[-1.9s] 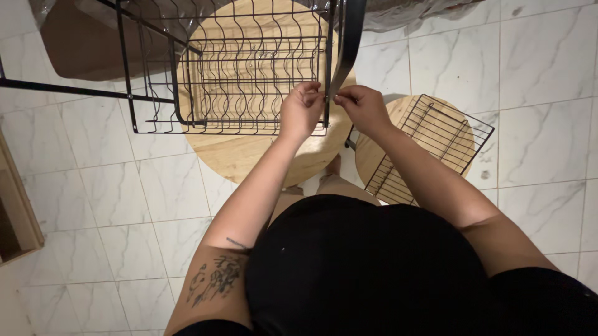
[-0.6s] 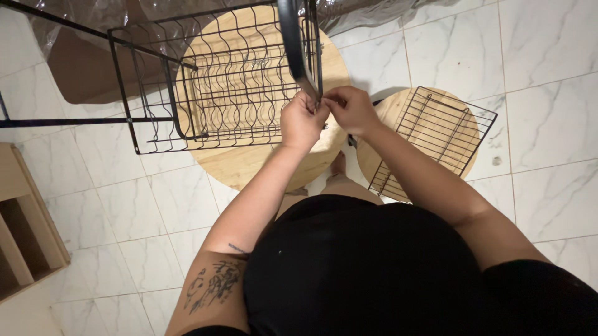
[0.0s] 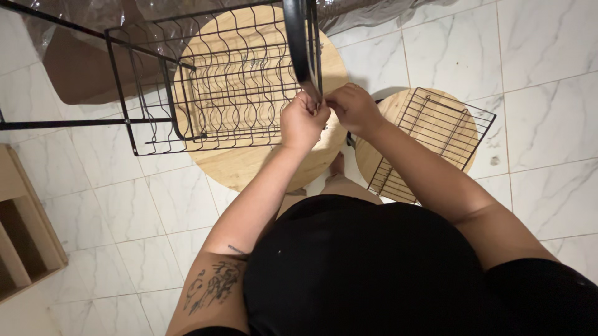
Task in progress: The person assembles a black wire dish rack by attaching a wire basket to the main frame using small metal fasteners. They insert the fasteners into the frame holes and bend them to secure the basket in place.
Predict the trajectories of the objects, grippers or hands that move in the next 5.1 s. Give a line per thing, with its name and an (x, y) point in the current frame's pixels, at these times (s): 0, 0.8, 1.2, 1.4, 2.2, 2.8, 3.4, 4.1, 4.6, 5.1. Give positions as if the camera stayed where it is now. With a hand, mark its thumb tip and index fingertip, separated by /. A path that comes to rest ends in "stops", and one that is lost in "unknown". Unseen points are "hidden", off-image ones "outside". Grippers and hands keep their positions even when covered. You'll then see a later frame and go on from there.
black wire dish rack: (222, 82) (224, 83) (225, 86) (226, 79) (215, 73) stops
small flat metal wrench: hidden hidden (352, 86) (348, 95) (330, 78) (328, 75) (356, 68) (329, 76) (350, 71) (341, 65)
small metal screw: (324, 101) (324, 101) (325, 102) (327, 99) (322, 78) (323, 75) (324, 75) hidden hidden hidden
left hand: (326, 104)/(312, 113) (324, 107)/(313, 110) (321, 106)/(324, 98) (318, 103)/(322, 99) (323, 78)/(323, 70) (324, 74)/(323, 67) (322, 75)/(321, 68) (315, 76)/(319, 71) (319, 72)/(320, 64) (323, 76)/(322, 66)
right hand: (330, 106)/(327, 100) (351, 92)/(337, 95) (351, 88)/(348, 77) (349, 82)/(348, 75) (339, 73)/(342, 70) (335, 70)/(338, 66) (348, 67)/(345, 58) (328, 74)/(328, 79) (349, 77)/(347, 70) (345, 64)/(343, 61)

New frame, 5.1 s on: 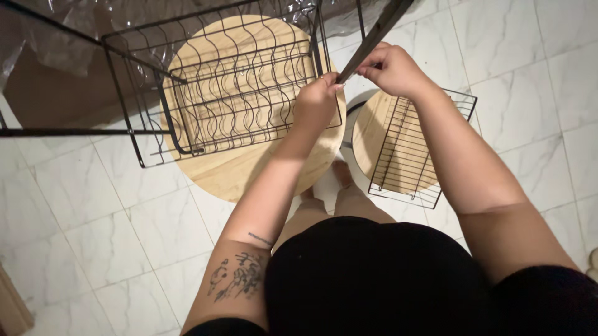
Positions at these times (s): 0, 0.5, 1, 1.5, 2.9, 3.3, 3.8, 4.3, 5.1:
black wire dish rack: (226, 84) (233, 84) (234, 85) (236, 85) stops
small flat metal wrench: (356, 72) hidden hidden hidden hidden (355, 62) (356, 76) (357, 91) (356, 92)
left hand: (341, 83)/(338, 74) (343, 88)/(343, 77) (346, 87)/(343, 77) (346, 88)/(343, 78) (347, 88)/(344, 79) stops
right hand: (361, 71)/(358, 69) (353, 76)/(346, 73) (349, 76)/(346, 72) (352, 74)/(344, 73) (355, 77)/(344, 77) (356, 69)/(349, 68) (375, 90)/(375, 87) (363, 97)/(362, 89) (363, 99)/(360, 94)

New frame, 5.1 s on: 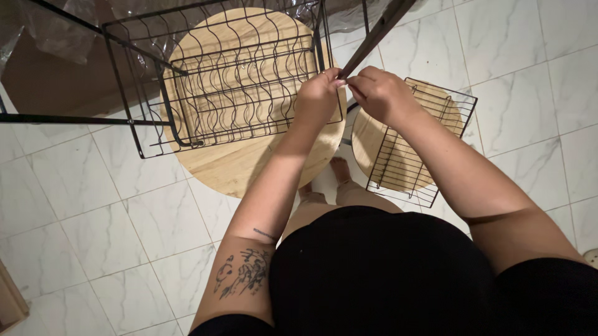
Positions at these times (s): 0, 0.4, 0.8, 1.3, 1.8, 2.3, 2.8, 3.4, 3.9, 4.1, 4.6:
small flat metal wrench: (347, 81) (346, 82) (352, 75) (358, 67) (353, 74) (348, 80) (344, 85) (340, 100) (358, 81) (361, 81) (357, 73)
left hand: (342, 79)/(340, 70) (342, 80)/(340, 71) (340, 81)/(339, 72) (341, 81)/(339, 73) (338, 81)/(338, 73) (337, 82)/(339, 75) (337, 84)/(337, 76) (335, 85)/(335, 77) (344, 85)/(340, 76) (350, 82)/(340, 79) (346, 106)/(330, 91)
right hand: (353, 88)/(350, 83) (351, 88)/(349, 82) (350, 84)/(343, 75) (349, 71)/(342, 59) (351, 69)/(342, 60) (348, 70)/(341, 62) (349, 77)/(347, 79) (347, 103)/(340, 104) (365, 82)/(362, 74) (369, 76)/(360, 66) (358, 75)/(354, 62)

